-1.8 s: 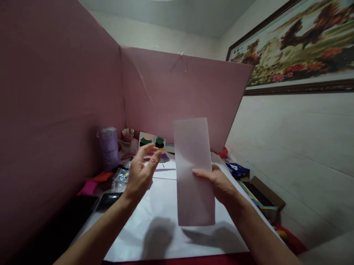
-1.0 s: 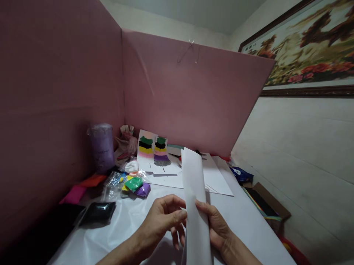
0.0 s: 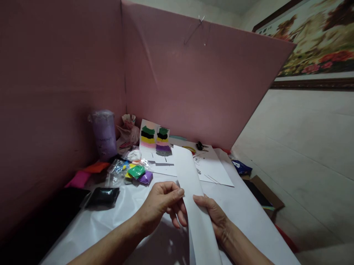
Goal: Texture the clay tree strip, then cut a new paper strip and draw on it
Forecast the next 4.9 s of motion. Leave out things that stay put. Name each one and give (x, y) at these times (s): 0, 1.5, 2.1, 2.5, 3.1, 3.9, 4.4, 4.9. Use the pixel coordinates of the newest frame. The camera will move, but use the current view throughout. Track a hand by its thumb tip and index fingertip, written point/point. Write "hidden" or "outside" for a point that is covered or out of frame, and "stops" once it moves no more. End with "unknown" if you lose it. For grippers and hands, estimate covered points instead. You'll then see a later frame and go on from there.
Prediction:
folded white paper sheet: (194, 202) (204, 193) (210, 189) (210, 188) (192, 197) (180, 205) (180, 208) (201, 212)
left hand: (186, 188)/(182, 199) (192, 221)/(187, 217) (195, 214)/(186, 220) (196, 211)/(187, 220) (184, 188)/(179, 197) (169, 170)/(163, 182) (169, 170)/(166, 177) (166, 167)/(163, 166)
right hand: (193, 198)/(183, 201) (206, 180)/(205, 181) (212, 177)/(210, 178) (211, 177)/(212, 179) (194, 201)/(183, 197) (183, 215)/(174, 203) (182, 215)/(173, 204) (203, 208)/(195, 200)

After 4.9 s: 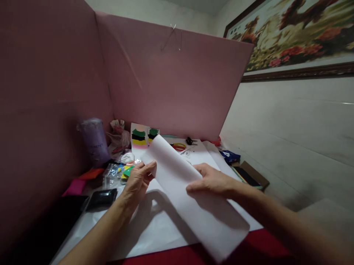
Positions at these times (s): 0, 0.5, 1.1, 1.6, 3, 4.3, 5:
folded white paper sheet: (189, 193) (191, 194) (181, 203) (181, 204) (185, 208) (183, 208) (182, 207)
left hand: (157, 162)/(154, 162) (163, 203)/(176, 189) (163, 214)/(176, 209) (167, 217)/(179, 213) (172, 227)/(181, 215) (172, 234)/(184, 215) (173, 242)/(186, 220)
right hand: (190, 189)/(184, 185) (196, 198)/(189, 201) (192, 228)/(187, 208) (196, 225)/(193, 204) (196, 238)/(188, 214) (195, 246)/(189, 212) (195, 255)/(186, 217)

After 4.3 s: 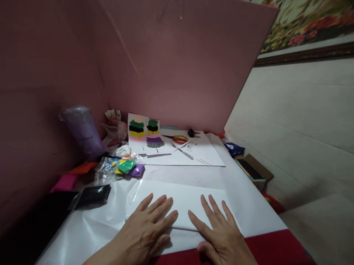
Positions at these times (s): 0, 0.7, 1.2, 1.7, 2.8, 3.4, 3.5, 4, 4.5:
left hand: (168, 236)/(182, 216) (169, 243)/(185, 220) (169, 249)/(184, 221) (173, 246)/(182, 222) (171, 244)/(183, 225) (161, 240)/(180, 227) (153, 238)/(171, 226) (129, 238)/(144, 219) (110, 237)/(118, 216)
right hand: (194, 248)/(188, 212) (193, 260)/(184, 217) outside/(185, 218) (199, 262)/(191, 221) outside/(205, 228) (186, 262)/(181, 225) (187, 261)/(180, 225) (187, 263)/(182, 227) (188, 261)/(181, 229)

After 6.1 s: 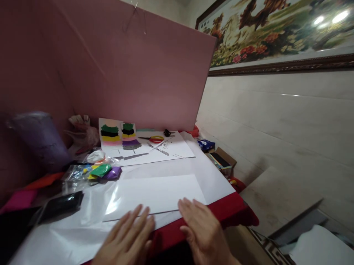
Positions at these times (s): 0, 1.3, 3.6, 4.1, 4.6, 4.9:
folded white paper sheet: (157, 195) (156, 195) (123, 197) (122, 195) (140, 175) (143, 161)
right hand: (184, 226)/(178, 205) (194, 193)/(197, 193) unknown

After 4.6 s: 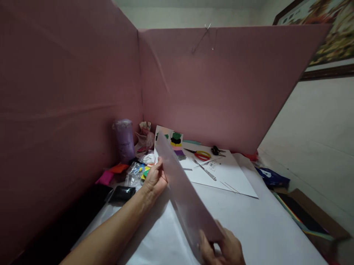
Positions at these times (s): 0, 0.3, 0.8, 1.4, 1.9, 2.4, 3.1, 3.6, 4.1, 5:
folded white paper sheet: (184, 193) (189, 178) (189, 169) (188, 171) (187, 178) (191, 165) (186, 161) (152, 142) (204, 192) (196, 203)
left hand: (166, 159)/(163, 160) (175, 164)/(175, 160) (195, 185)/(199, 177) (169, 157)/(173, 158) (145, 148)/(149, 144) (190, 175)/(194, 180) (198, 186)/(194, 196) (176, 163)/(174, 168) (197, 209)/(202, 206) (188, 181)/(191, 187)
right hand: (201, 232)/(198, 235) (202, 208)/(202, 228) (201, 202)/(202, 216) (196, 209)/(204, 234) (197, 216)/(210, 239) (201, 205)/(207, 219) (201, 201)/(202, 212) (209, 196)/(214, 213) (223, 186)/(215, 196) unknown

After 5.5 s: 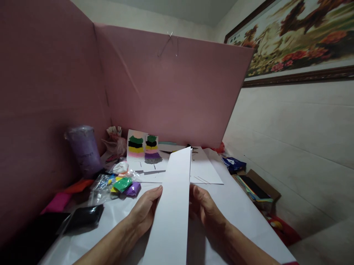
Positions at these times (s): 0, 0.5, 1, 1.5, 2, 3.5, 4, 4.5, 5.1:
folded white paper sheet: (172, 207) (173, 206) (173, 206) (179, 208) (166, 217) (146, 205) (145, 211) (146, 229) (165, 212)
red and yellow scissors: (175, 156) (175, 156) (175, 156) (175, 156) (175, 156) (175, 155) (170, 165) (157, 196) (208, 208)
left hand: (166, 186)/(173, 189) (169, 187)/(174, 189) (168, 188)/(174, 190) (172, 190)/(170, 186) (164, 179)/(176, 178) (146, 182)/(143, 179) (149, 183)/(143, 180) (148, 190)/(146, 182) (151, 183)/(149, 158)
right hand: (194, 185)/(182, 196) (191, 186)/(184, 198) (190, 186)/(183, 197) (184, 194)/(184, 193) (166, 195)/(165, 193) (174, 151)/(174, 149) unknown

